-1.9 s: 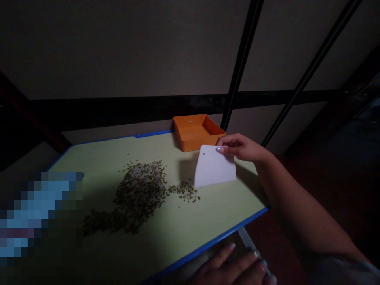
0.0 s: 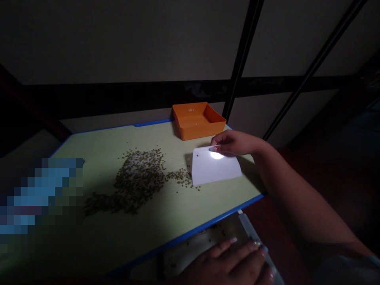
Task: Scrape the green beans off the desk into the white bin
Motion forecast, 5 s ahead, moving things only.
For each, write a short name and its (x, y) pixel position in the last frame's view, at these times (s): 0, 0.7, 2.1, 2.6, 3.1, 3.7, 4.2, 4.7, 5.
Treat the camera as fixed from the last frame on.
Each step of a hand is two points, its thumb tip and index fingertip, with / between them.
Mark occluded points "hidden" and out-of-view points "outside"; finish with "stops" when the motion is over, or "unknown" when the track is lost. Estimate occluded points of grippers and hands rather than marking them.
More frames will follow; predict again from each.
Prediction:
white plastic scraper: (215, 165) (210, 167) (201, 177) (200, 185) (192, 192) (196, 201) (201, 202) stops
right hand: (212, 151)/(217, 154) (207, 155)/(214, 157) (199, 164)/(205, 166) (197, 171)/(202, 173) (188, 177)/(192, 181) (191, 184)/(192, 186) (193, 184)/(196, 186) stops

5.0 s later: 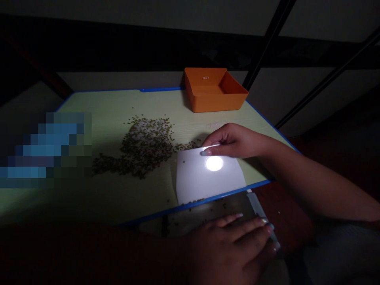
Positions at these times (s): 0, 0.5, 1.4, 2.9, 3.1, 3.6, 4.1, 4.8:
white plastic scraper: (209, 175) (208, 168) (193, 179) (214, 130) (214, 133) (213, 139) (216, 143) (210, 148)
left hand: (266, 268)/(275, 248) (262, 276)/(276, 253) (262, 282)/(268, 235) (249, 255)/(266, 232) (247, 253)/(265, 231) (250, 255)/(266, 234) (253, 259)/(265, 238) (252, 254)/(266, 238)
right hand: (204, 157)/(204, 160) (205, 151)/(205, 156) (190, 163)/(189, 164) (218, 113)/(221, 121) (217, 115)/(221, 122) (215, 121)/(218, 128) (217, 124)/(224, 131) (212, 130)/(218, 136)

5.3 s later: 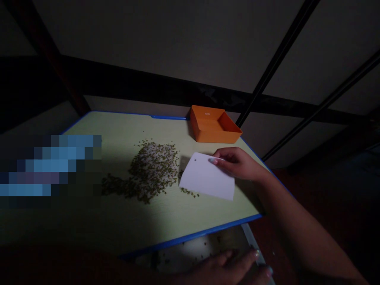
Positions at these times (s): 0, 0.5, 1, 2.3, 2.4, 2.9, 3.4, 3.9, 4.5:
white plastic scraper: (209, 177) (230, 181) (226, 179) (228, 176) (225, 176) (227, 178) (224, 179) (222, 180) (219, 180)
right hand: (212, 162)/(215, 168) (230, 164)/(234, 169) (226, 164)/(232, 170) (226, 165)/(232, 167) (225, 164)/(231, 167) (226, 166)/(230, 169) (225, 166)/(229, 170) (223, 167)/(227, 171) (220, 166)/(225, 171)

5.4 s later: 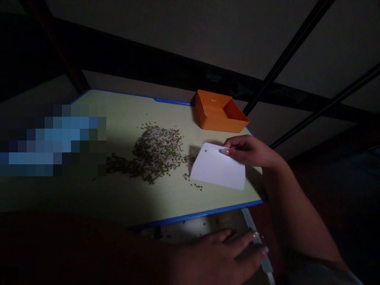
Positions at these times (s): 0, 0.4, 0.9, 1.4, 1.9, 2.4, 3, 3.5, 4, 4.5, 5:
white plastic scraper: (219, 166) (217, 169) (214, 165) (214, 167) (213, 168) (207, 168) (201, 177) (203, 189) (205, 189) (209, 177) (216, 150)
left hand: (250, 275)/(265, 252) (249, 273)/(264, 254) (247, 273)/(264, 252) (248, 273)/(262, 252) (247, 272)/(263, 257) (251, 278)/(265, 255) outside outside/(284, 270) outside/(274, 250) outside/(278, 263) outside/(265, 255)
right hand: (222, 153)/(226, 158) (221, 156)/(225, 161) (219, 153)/(223, 158) (218, 154)/(221, 158) (217, 154)/(220, 158) (211, 155)/(211, 158) (205, 164)/(194, 153) (204, 173)/(191, 165) (206, 178)/(194, 166) (213, 164)/(204, 152) (222, 138)/(218, 132)

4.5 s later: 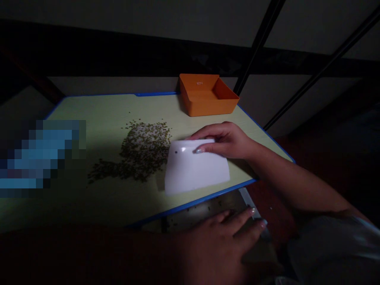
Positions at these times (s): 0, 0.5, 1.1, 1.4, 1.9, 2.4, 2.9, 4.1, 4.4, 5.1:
white plastic scraper: (197, 166) (205, 136) (203, 148) (203, 153) (204, 148) (211, 145) (205, 152) (226, 158) (226, 151) (226, 146)
left hand: outside/(275, 233) (260, 270)/(263, 228) (256, 268)/(262, 226) (256, 268)/(262, 226) (265, 271)/(261, 226) (265, 274)/(262, 227) (261, 268)/(262, 227) (264, 274)/(268, 229) (266, 276)/(267, 230) (261, 280)/(276, 263)
right hand: (199, 153)/(188, 142) (208, 124)/(205, 117) (204, 138)/(197, 129) (205, 144)/(200, 137) (206, 138)/(207, 135) (211, 133)/(217, 131) (205, 140)/(210, 139) (222, 147)/(224, 143) (224, 140)/(229, 138) (225, 135)/(230, 134)

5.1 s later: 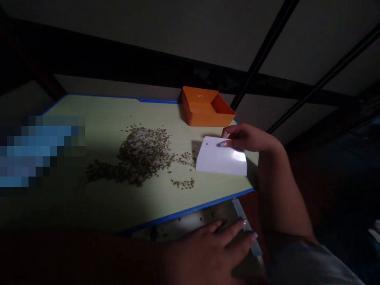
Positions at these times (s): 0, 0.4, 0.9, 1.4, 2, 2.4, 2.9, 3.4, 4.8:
white plastic scraper: (222, 157) (218, 170) (222, 163) (219, 164) (222, 163) (221, 167) (221, 164) (220, 166) (216, 166)
left hand: outside/(266, 278) outside/(265, 282) outside/(264, 283) outside/(268, 283) outside/(265, 283) outside/(268, 283) outside/(274, 276) outside/(271, 274) outside/(272, 279)
right hand: (222, 147)/(227, 146) (220, 160)/(225, 157) (222, 154)/(228, 152) (220, 156)/(225, 153) (223, 153)/(228, 151) (222, 158)/(226, 155) (220, 153)/(225, 152) (219, 155)/(222, 152) (215, 153)/(217, 151)

